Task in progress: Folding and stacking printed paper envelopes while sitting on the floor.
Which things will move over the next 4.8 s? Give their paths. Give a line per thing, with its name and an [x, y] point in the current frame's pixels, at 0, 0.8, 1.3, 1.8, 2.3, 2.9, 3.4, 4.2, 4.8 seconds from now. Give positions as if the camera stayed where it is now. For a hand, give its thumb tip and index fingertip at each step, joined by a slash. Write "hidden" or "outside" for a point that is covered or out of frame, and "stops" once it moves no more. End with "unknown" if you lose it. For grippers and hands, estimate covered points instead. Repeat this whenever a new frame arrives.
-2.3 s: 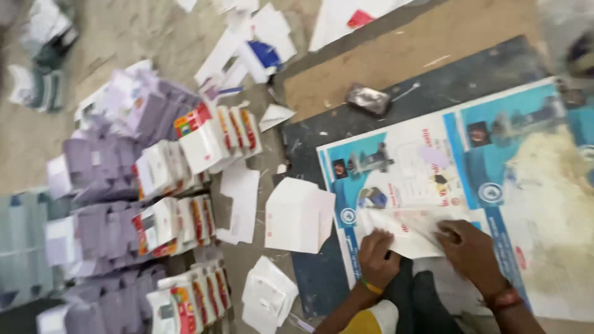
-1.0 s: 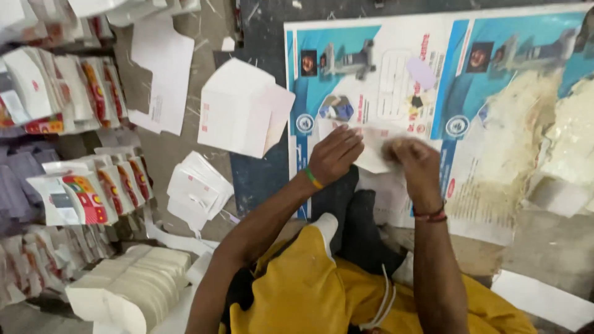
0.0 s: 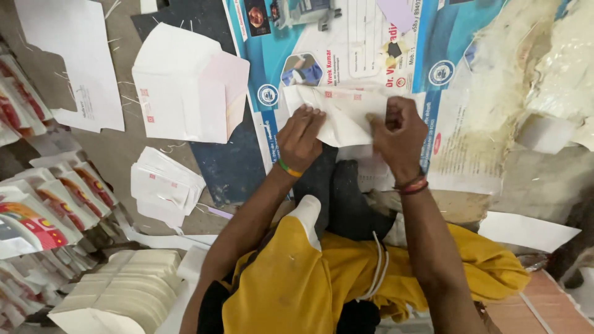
stack of white printed envelopes: [342, 115] [335, 115] [342, 104] [337, 110] [331, 114] [338, 107] [326, 112] [320, 112] [315, 122]
left hand: [313, 126]/[323, 112] [307, 127]/[316, 113] [312, 129]/[318, 116] [310, 128]/[315, 112] [307, 132]/[311, 116] [311, 131]/[312, 117] [304, 137]/[301, 128] [302, 134]/[299, 125] [304, 142]/[297, 135]
right hand: [368, 120]/[375, 102] [366, 111]/[377, 89] [360, 117]/[376, 96] [361, 123]/[371, 106] [356, 117]/[371, 102] [357, 128]/[375, 104] [350, 119]/[367, 100] [348, 114]/[358, 103] [339, 133]/[342, 104]

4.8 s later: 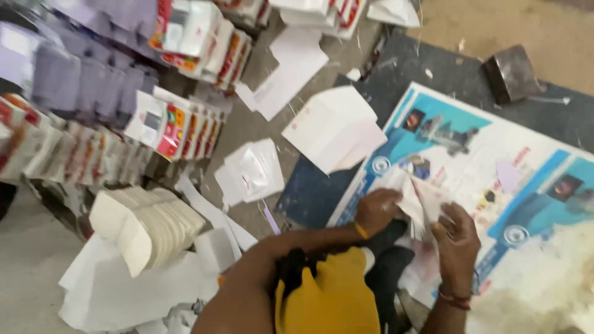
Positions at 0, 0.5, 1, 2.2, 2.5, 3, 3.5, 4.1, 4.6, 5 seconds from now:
stack of white printed envelopes: [420, 202] [416, 193] [420, 206] [445, 208] [449, 222] [465, 222] [463, 232] [467, 243] [455, 238] [445, 229]
small grey creasing bar: hidden hidden hidden hidden [416, 287] [472, 245] [488, 250] hidden hidden hidden
left hand: [396, 210]/[397, 202] [395, 207]/[397, 193] [401, 204]/[399, 190] [411, 239]/[421, 200] [431, 226]/[453, 209] [422, 236]/[456, 211] [436, 238]/[468, 195] [439, 252]/[471, 209] [419, 253]/[450, 206] [327, 135]/[334, 123]
right hand: [436, 221]/[450, 205] [430, 213]/[438, 204] [437, 220]/[451, 219] [430, 223]/[447, 216] [411, 278]/[429, 268] [443, 241]/[442, 234] [471, 241]/[470, 238] [486, 269]/[502, 260] [495, 247]/[525, 248] [360, 158]/[381, 151]

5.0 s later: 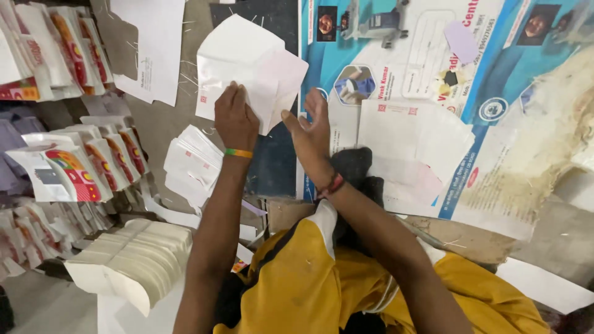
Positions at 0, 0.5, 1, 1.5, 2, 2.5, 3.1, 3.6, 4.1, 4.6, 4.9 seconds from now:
stack of white envelopes with pink flaps: [249, 76] [267, 123] [418, 124] [414, 128] [406, 132] [409, 127] [407, 120] [402, 122] [405, 123] [402, 118] [400, 122]
left hand: [240, 98]/[238, 81] [234, 102]/[219, 88] [387, 85]/[408, 74] [368, 135]/[392, 123] [365, 137]/[383, 122] [363, 136]/[385, 118] [367, 127]/[380, 114] [360, 131]/[376, 114] [358, 137]/[375, 119] [365, 124]/[377, 112] [359, 135]/[371, 117]
right hand: [283, 112]/[303, 88] [303, 133]/[309, 124] [400, 147]/[407, 147] [444, 159]/[443, 153] [434, 148]/[469, 118] [442, 134]/[456, 129] [444, 129]/[449, 120] [427, 135]/[444, 117] [433, 143]/[443, 114] [421, 132]/[445, 99] [428, 128]/[455, 110]

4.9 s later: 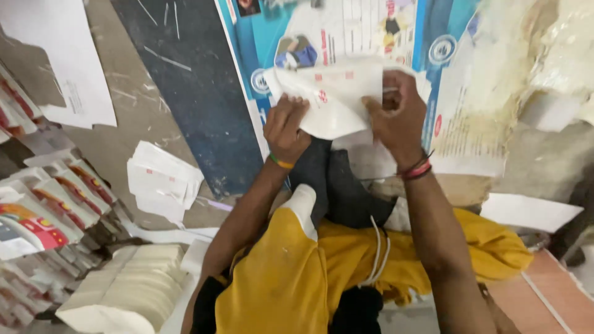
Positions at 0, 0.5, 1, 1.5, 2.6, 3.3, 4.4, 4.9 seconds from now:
stack of white envelopes with pink flaps: [339, 98] [338, 93] [331, 97] [331, 94] [327, 94] [323, 95] [326, 88] [320, 86]
left hand: [300, 122]/[304, 102] [298, 119]/[304, 99] [296, 118]/[299, 101] [297, 120]/[297, 104] [296, 118]/[291, 104] [293, 119]/[289, 105] [291, 115]/[286, 100] [291, 114]/[285, 98]
right hand: [365, 99]/[386, 73] [372, 89]/[375, 79] [349, 112]/[359, 84] [348, 114]/[360, 77] [341, 112]/[350, 75] [335, 114]/[343, 79] [329, 101]/[342, 75] [322, 112]/[332, 71]

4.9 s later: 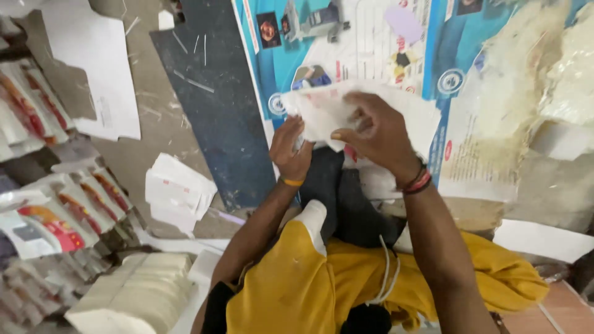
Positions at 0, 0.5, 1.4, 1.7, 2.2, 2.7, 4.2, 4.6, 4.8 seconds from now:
stack of white envelopes with pink flaps: [336, 113] [333, 117] [365, 120] [360, 111] [366, 128] [364, 139] [342, 113] [347, 131] [364, 128]
small grey creasing bar: hidden hidden hidden [376, 197] [384, 173] [379, 59] hidden hidden hidden
left hand: [306, 137]/[302, 123] [311, 139]/[300, 127] [344, 141]/[350, 103] [342, 109]/[330, 59] [353, 140]/[338, 82] [354, 145]/[336, 73] [337, 125]/[319, 87] [362, 98]/[364, 60] [329, 130]/[330, 116]
right hand: [337, 137]/[348, 100] [330, 140]/[344, 96] [355, 149]/[354, 147] [381, 209]/[375, 196] [369, 186]/[361, 183] [366, 83]/[360, 80] [359, 133]/[361, 122] [390, 137]/[388, 116] [378, 167]/[386, 129]

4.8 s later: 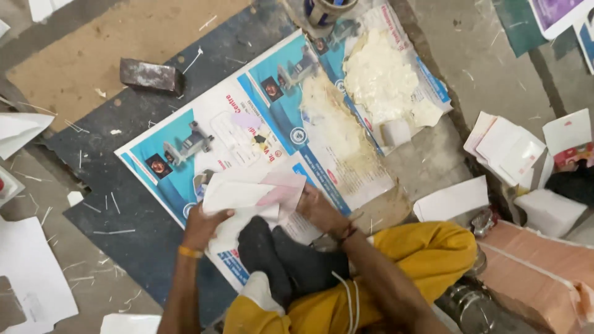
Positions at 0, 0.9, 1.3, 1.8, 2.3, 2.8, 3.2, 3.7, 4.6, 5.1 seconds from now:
stack of white envelopes with pink flaps: [251, 195] [260, 197] [264, 208] [265, 214] [258, 203] [261, 210] [263, 210] [263, 221] [254, 212] [257, 212]
left hand: [227, 210]/[228, 198] [234, 241]/[211, 198] [232, 242]/[222, 200] [248, 218]/[225, 189] [243, 210]/[235, 196] [203, 216]/[242, 193] [202, 216]/[237, 193] [264, 228]/[246, 202] [239, 226]/[226, 207] [236, 228]/[235, 213]
right hand: [269, 217]/[262, 188] [282, 217]/[292, 169] [295, 208]/[294, 182] [277, 223]/[273, 225] [268, 253]/[269, 220] [238, 268]/[229, 224] [324, 177]/[285, 177] [263, 230]/[264, 212] [282, 206]/[288, 189] [256, 247]/[255, 217]

